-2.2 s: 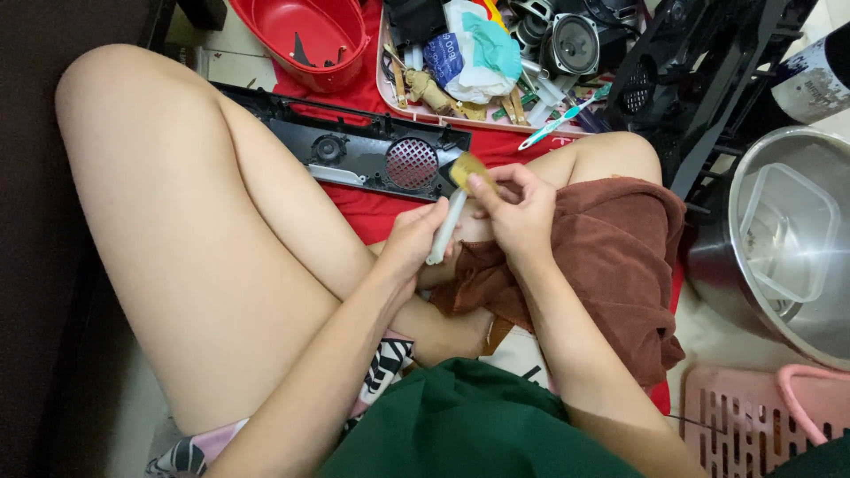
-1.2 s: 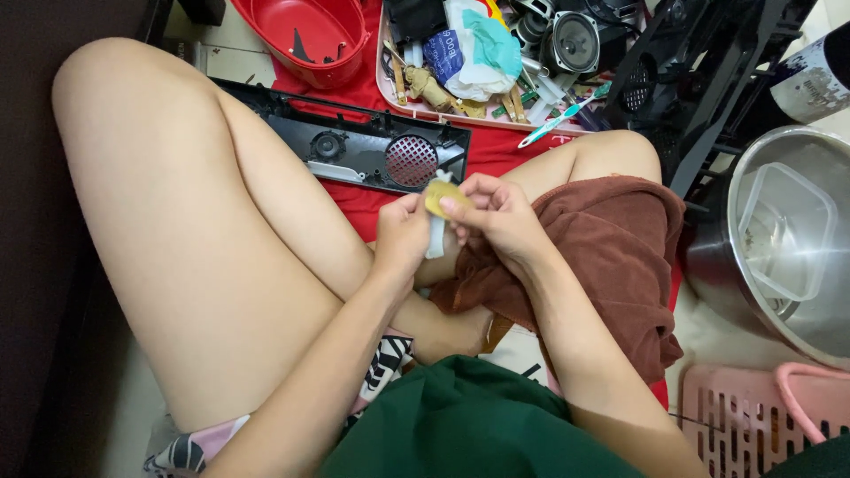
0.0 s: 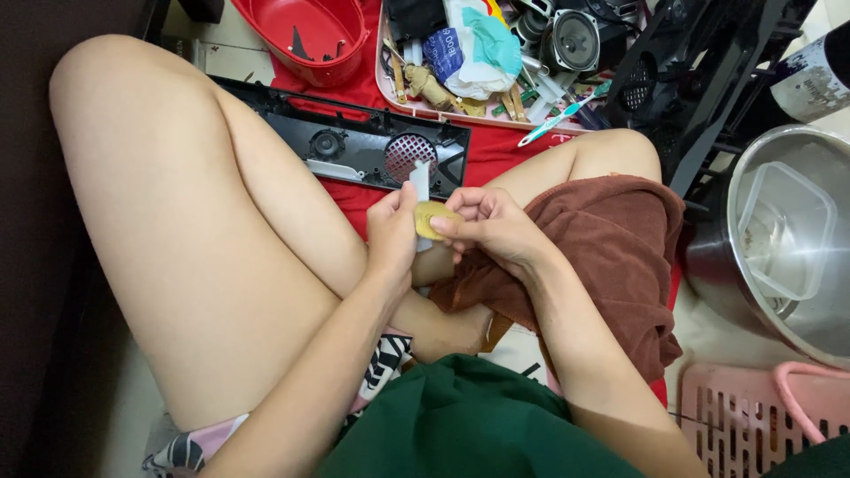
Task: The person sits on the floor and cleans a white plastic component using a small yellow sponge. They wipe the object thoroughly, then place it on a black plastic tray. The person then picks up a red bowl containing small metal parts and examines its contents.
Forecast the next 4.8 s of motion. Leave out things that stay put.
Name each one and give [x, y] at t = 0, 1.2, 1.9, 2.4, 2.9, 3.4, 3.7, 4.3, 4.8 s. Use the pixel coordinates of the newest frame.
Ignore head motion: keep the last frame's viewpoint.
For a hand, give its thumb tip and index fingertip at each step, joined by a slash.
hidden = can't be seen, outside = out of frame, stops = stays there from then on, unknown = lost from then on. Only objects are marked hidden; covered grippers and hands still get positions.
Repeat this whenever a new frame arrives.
white plastic strip component: [421, 199] [452, 216] [454, 212] [453, 215] [454, 217] [423, 195] [421, 195] [434, 199] [452, 212]
small yellow sponge pad: [434, 220] [476, 180] [478, 179] [479, 184] [479, 188] [449, 221] [446, 222] [454, 208] [476, 187]
left hand: [407, 185]/[425, 198] [467, 201]/[474, 212] [466, 200]/[468, 193] [464, 201]/[469, 201] [462, 202]/[472, 206] [422, 185]/[431, 187] [419, 182]/[430, 185] [435, 186]/[441, 186] [462, 202]/[461, 202]
right hand: [434, 223]/[442, 221] [475, 177]/[482, 168] [482, 173]/[478, 175] [481, 174]/[478, 176] [483, 171]/[486, 172] [444, 203]/[450, 197] [442, 204]/[446, 201] [454, 188]/[458, 186] [480, 170]/[482, 172]

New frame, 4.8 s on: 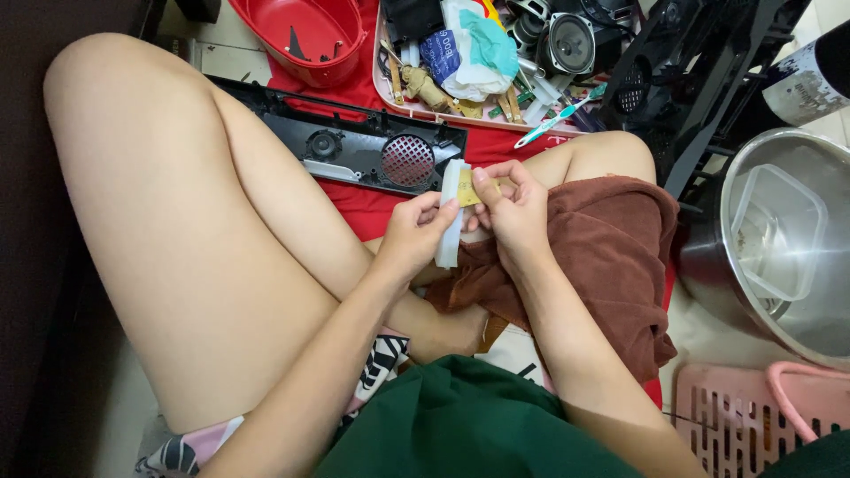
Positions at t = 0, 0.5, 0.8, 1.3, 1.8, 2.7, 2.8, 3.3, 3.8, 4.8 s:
white plastic strip component: [450, 212] [453, 216] [453, 215] [452, 215] [439, 204] [422, 193] [422, 194] [425, 193] [413, 189] [405, 183]
small yellow sponge pad: [474, 187] [478, 186] [478, 184] [474, 190] [459, 208] [447, 228] [447, 227] [448, 217] stops
left hand: [460, 202]/[459, 202] [468, 206]/[466, 204] [469, 202]/[467, 201] [465, 202]/[461, 204] [450, 196]/[446, 195] [424, 187]/[429, 188] [424, 185]/[429, 186] [426, 186]/[431, 185] [413, 180]/[417, 179] [409, 175]/[411, 176]
right hand: [479, 170]/[480, 173] [485, 168]/[485, 171] [487, 166]/[486, 172] [475, 173]/[476, 178] [455, 189]/[458, 191] [442, 214]/[447, 213] [441, 212]/[446, 212] [447, 199]/[453, 201] [438, 210]/[444, 206] [432, 218]/[447, 216]

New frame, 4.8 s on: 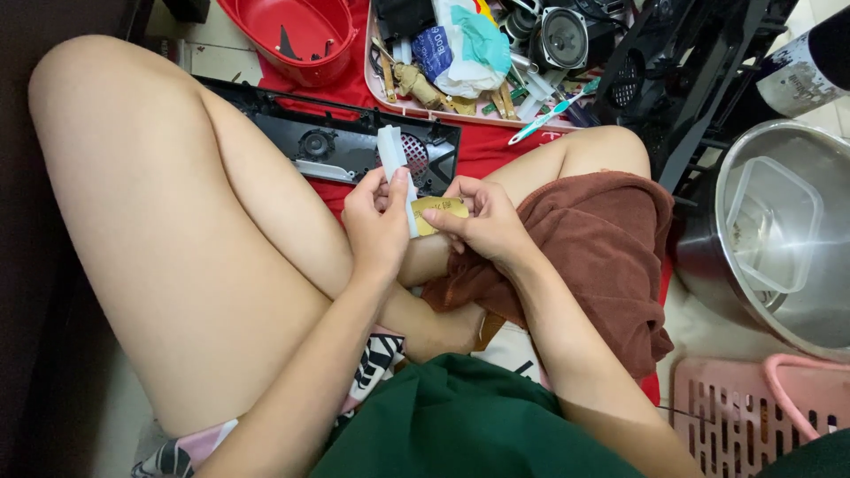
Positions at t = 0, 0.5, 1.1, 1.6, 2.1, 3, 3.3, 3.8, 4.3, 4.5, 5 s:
white plastic strip component: [398, 181] [398, 181] [417, 189] [413, 188] [431, 198] [438, 210] [434, 204] [414, 195] [430, 201] [435, 207] [442, 213]
small yellow sponge pad: [437, 212] [438, 207] [443, 208] [440, 211] [455, 194] [462, 183] [456, 188] [439, 216] [449, 206] [459, 192] [472, 177]
left hand: [402, 173]/[404, 173] [402, 170]/[406, 171] [418, 179]/[418, 178] [414, 179]/[415, 178] [435, 188]/[436, 188] [445, 201]/[443, 203] [439, 197]/[439, 197] [413, 183]/[419, 183] [430, 191]/[434, 191] [437, 193]/[441, 194] [449, 202]/[447, 203]
right hand: [426, 216]/[441, 213] [430, 207]/[444, 209] [427, 209]/[441, 211] [425, 216]/[441, 217] [443, 192]/[456, 197] [453, 180]/[466, 194] [441, 187]/[459, 200] [424, 226]/[441, 228] [431, 216]/[448, 219] [442, 197]/[457, 205] [462, 175]/[473, 189]

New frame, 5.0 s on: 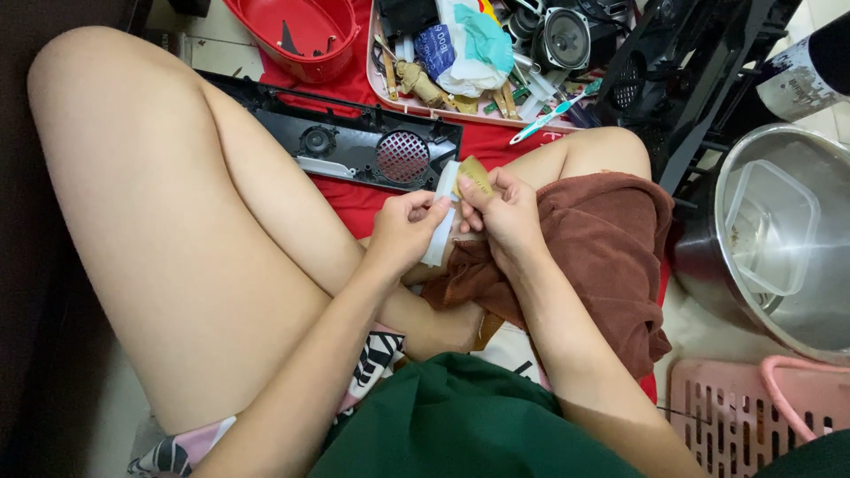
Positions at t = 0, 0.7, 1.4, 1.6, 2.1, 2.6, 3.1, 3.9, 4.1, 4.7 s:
white plastic strip component: [442, 212] [441, 213] [442, 215] [441, 216] [431, 202] [426, 196] [431, 194] [447, 215] [445, 214] [430, 200]
small yellow sponge pad: [473, 177] [468, 179] [471, 178] [469, 179] [450, 202] [443, 225] [448, 208] [477, 170] [471, 172] [453, 194]
left hand: [449, 201]/[447, 203] [449, 200]/[446, 202] [449, 203]/[448, 204] [447, 205]/[445, 206] [431, 192]/[434, 195] [426, 188]/[432, 189] [431, 184]/[436, 185] [454, 205]/[452, 206] [455, 205]/[451, 207] [433, 188]/[434, 191]
right hand: [463, 175]/[474, 189] [459, 180]/[469, 192] [463, 176]/[473, 189] [458, 176]/[471, 191] [436, 210]/[453, 215] [426, 232]/[444, 236] [435, 207]/[452, 215] [471, 165]/[481, 178] [463, 167]/[474, 182] [435, 195]/[454, 206]

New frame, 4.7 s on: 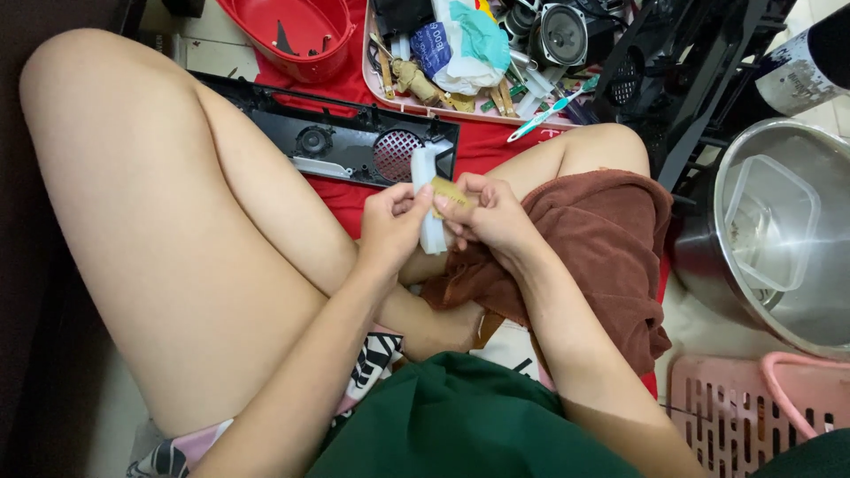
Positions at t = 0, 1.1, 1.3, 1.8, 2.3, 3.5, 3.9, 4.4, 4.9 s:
white plastic strip component: [428, 200] [441, 194] [400, 187] [441, 200] [418, 186] [363, 144] [291, 95] [265, 62] [279, 80]
small yellow sponge pad: [450, 195] [471, 177] [499, 154] [477, 155] [474, 166] hidden hidden hidden hidden
left hand: [430, 188]/[432, 192] [443, 196]/[444, 198] [390, 181]/[413, 181] [432, 184]/[456, 187] [411, 178]/[422, 178] [351, 159]/[366, 158] [370, 165]/[343, 161] [375, 171]/[343, 160] [378, 170]/[341, 163]
right hand: [432, 196]/[451, 207] [466, 171]/[474, 183] [501, 149]/[504, 164] [467, 153]/[475, 162] [501, 146]/[507, 143] [377, 156]/[375, 156] [316, 98]/[326, 99] [299, 76]/[270, 37] [313, 79]/[301, 79]

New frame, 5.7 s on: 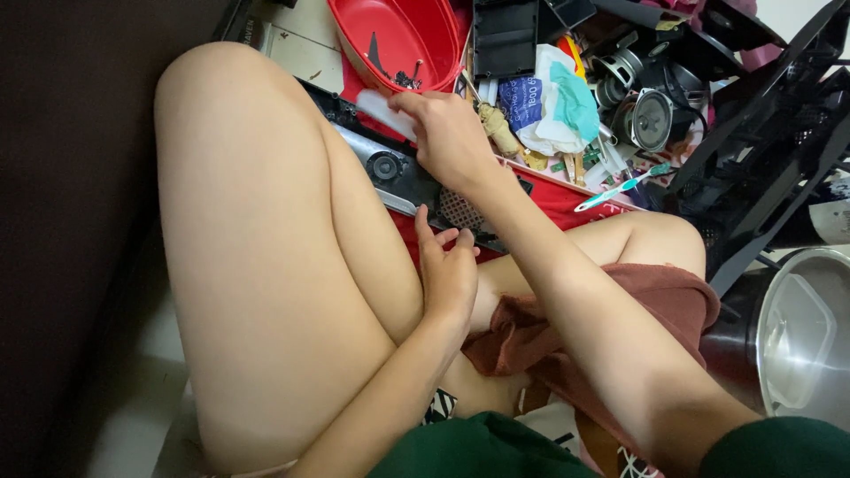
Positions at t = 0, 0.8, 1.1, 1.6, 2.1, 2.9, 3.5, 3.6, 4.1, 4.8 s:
white plastic strip component: [389, 116] [434, 152] [432, 163] [368, 104] [364, 120] [380, 134] [396, 133] stops
left hand: [465, 235]/[423, 211] [469, 237]/[423, 212] [469, 236]/[422, 212] [467, 240]/[422, 214] [471, 239]/[424, 210] [467, 268]/[434, 218] [456, 275]/[430, 230] [457, 275]/[434, 228] [466, 253]/[451, 229] [458, 222]/[457, 211]
right hand: [421, 124]/[396, 114] [453, 191]/[446, 160] [433, 167]/[445, 160] [396, 110]/[384, 103] [389, 120]/[384, 120] [365, 168]/[386, 116] [376, 208]/[386, 117] [379, 213]/[385, 120] [347, 142]/[360, 94] [349, 138]/[351, 95]

